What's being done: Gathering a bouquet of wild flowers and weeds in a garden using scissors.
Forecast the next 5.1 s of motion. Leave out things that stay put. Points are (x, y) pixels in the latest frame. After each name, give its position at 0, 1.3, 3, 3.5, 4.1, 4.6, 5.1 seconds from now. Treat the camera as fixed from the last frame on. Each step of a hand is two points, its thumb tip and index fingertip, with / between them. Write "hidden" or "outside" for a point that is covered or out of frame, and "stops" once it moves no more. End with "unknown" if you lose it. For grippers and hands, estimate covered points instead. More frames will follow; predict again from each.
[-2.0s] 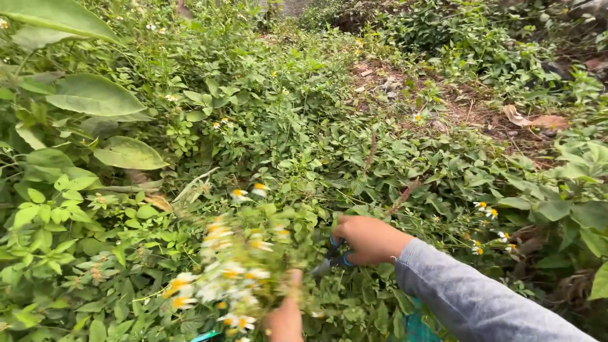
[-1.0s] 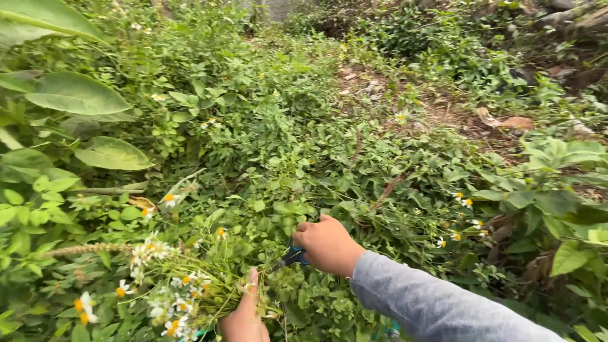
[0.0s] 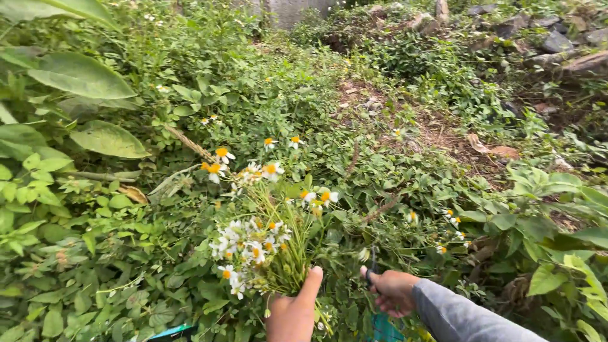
bouquet of white and yellow wildflowers: (269, 233) (269, 235) (262, 219) (258, 220) (252, 221) (236, 228) (240, 231)
black and blue scissors: (371, 266) (369, 269) (296, 228) (298, 203) (403, 158) (397, 297) (384, 275)
right hand: (360, 270)/(374, 293) (365, 272)/(381, 284) (322, 226)/(314, 208) (319, 212)/(314, 178) (384, 163)/(379, 168) (387, 304)/(404, 318) (371, 265)/(382, 298)

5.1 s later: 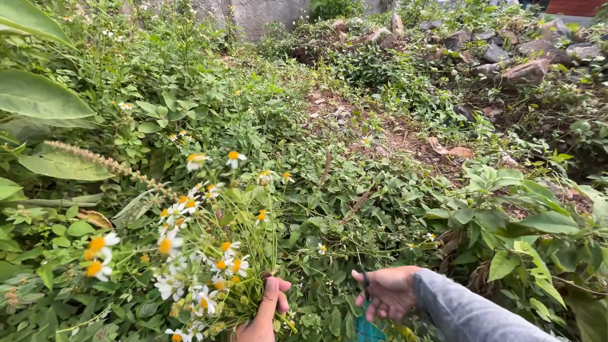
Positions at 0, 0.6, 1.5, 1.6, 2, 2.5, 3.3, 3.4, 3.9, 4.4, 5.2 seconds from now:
bouquet of white and yellow wildflowers: (219, 255) (217, 257) (209, 256) (200, 255) (216, 262) (196, 257) (228, 260) (225, 261) (206, 263) (203, 264) (176, 268)
black and blue scissors: (366, 283) (365, 260) (331, 253) (320, 257) (295, 297) (304, 251) (336, 231) (348, 240) (351, 245) (358, 222) (275, 323)
left hand: (270, 279)/(271, 276) (268, 279)/(268, 276) (265, 279)/(264, 271) (257, 276)/(262, 274) (262, 275)/(269, 275) (258, 283)/(256, 282) (272, 288)/(272, 284) (269, 288)/(270, 286) (259, 292)/(252, 280) (257, 292)/(252, 281) (229, 290)/(223, 287)
right hand: (353, 275)/(366, 306) (356, 259)/(357, 282) (323, 262)/(335, 264) (317, 274)/(334, 267) (317, 298)/(317, 285) (294, 260)/(285, 282) (332, 228)/(321, 257) (348, 234)/(341, 268) (348, 233)/(352, 260) (349, 227)/(354, 246) outside/(317, 334)

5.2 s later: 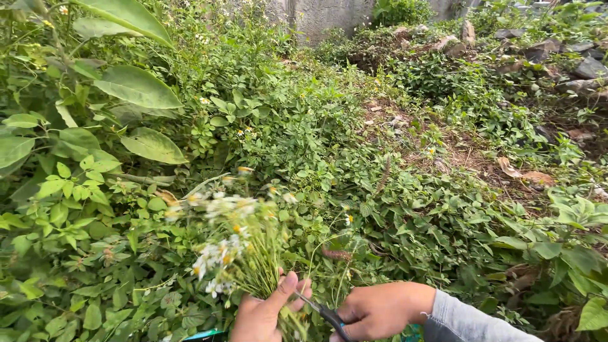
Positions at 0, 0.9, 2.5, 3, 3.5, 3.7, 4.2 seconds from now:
bouquet of white and yellow wildflowers: (242, 245) (227, 203) hidden (252, 185) (254, 186) (261, 187) (286, 191)
black and blue scissors: (326, 314) (312, 306) (358, 183) (370, 173) (374, 176) (387, 169) (430, 179)
left hand: (285, 274)/(278, 271) (278, 270)/(263, 245) unknown
right hand: (336, 341)/(365, 334) (321, 333)/(345, 316) (352, 184)/(361, 196) (366, 174)/(371, 186) (370, 182)/(375, 193) (377, 173)/(379, 175) (423, 171)/(422, 178)

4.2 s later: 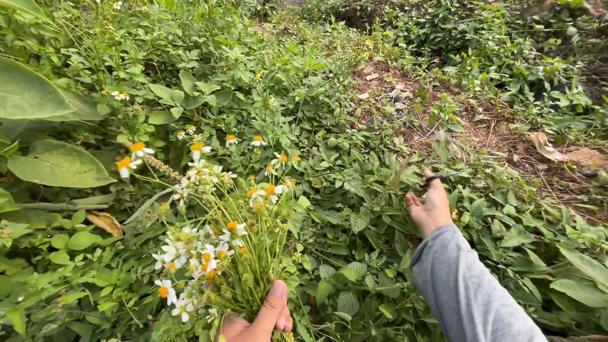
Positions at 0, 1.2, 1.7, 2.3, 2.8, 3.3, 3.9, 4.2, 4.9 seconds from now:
bouquet of white and yellow wildflowers: (226, 237) (139, 275) (91, 284) (5, 301) hidden outside outside outside outside
black and blue scissors: (437, 178) (195, 288) (187, 275) (63, 300) hidden outside outside outside outside
left hand: (280, 281)/(273, 270) (188, 331)/(194, 293) unknown
right hand: (428, 169)/(426, 174) (165, 313)/(157, 271) (122, 314)/(130, 270) outside/(15, 317) unknown

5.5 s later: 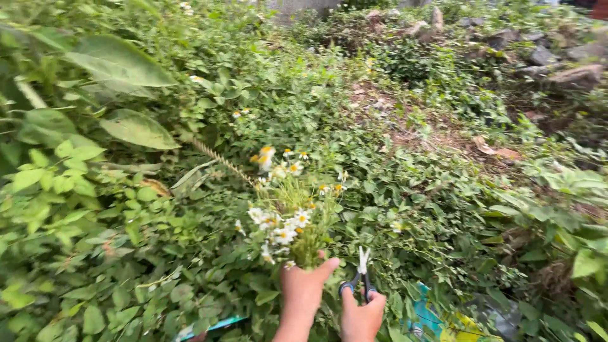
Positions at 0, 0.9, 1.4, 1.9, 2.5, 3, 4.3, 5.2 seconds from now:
bouquet of white and yellow wildflowers: (293, 211) (294, 180) (237, 199) (267, 177) outside (81, 267) (119, 268) (99, 259)
black and blue scissors: (362, 276) (330, 254) (307, 243) (305, 247) (223, 256) (256, 305) (218, 320) (233, 296)
left hand: (334, 263)/(322, 258) (314, 225)/(299, 223) (275, 229)/(269, 239) (289, 225)/(275, 221) (10, 313)/(18, 316) outside/(123, 327) (168, 324)/(153, 326) (162, 316)/(147, 327)
right hand: (346, 286)/(368, 293) (331, 274)/(348, 249) (318, 264)/(327, 234) (305, 255)/(317, 240) (221, 276)/(241, 273) (268, 317)/(269, 286) (234, 334)/(236, 303) (243, 312)/(252, 290)

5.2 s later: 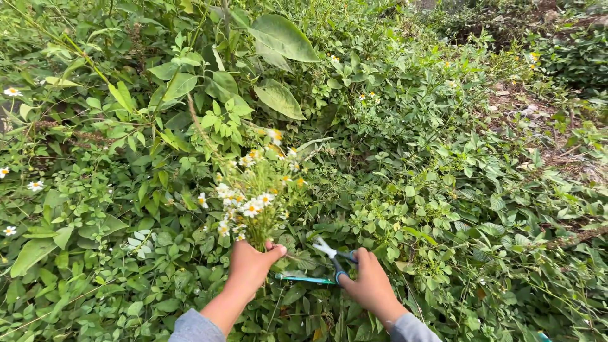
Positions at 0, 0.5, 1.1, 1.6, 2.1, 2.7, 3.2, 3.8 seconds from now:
bouquet of white and yellow wildflowers: (252, 190) (269, 190) (273, 193) (288, 207) (276, 204) (253, 186) (287, 192) (340, 181)
black and blue scissors: (335, 258) (319, 263) (341, 242) (319, 251) (322, 249) (390, 247) (410, 232) (406, 234)
left hand: (284, 250)/(272, 255) (301, 256)/(292, 247) (303, 254)/(290, 248) (310, 275)/(307, 250) (292, 262)/(286, 246) (274, 236)/(274, 229) (309, 236)/(303, 230) (366, 224)/(360, 225)
right hand: (342, 275)/(354, 260) (319, 280)/(322, 255) (331, 251)/(335, 242) (314, 260)/(315, 247) (308, 264)/(310, 258) (393, 263)/(408, 249) (420, 237)/(427, 225) (407, 244)/(417, 233)

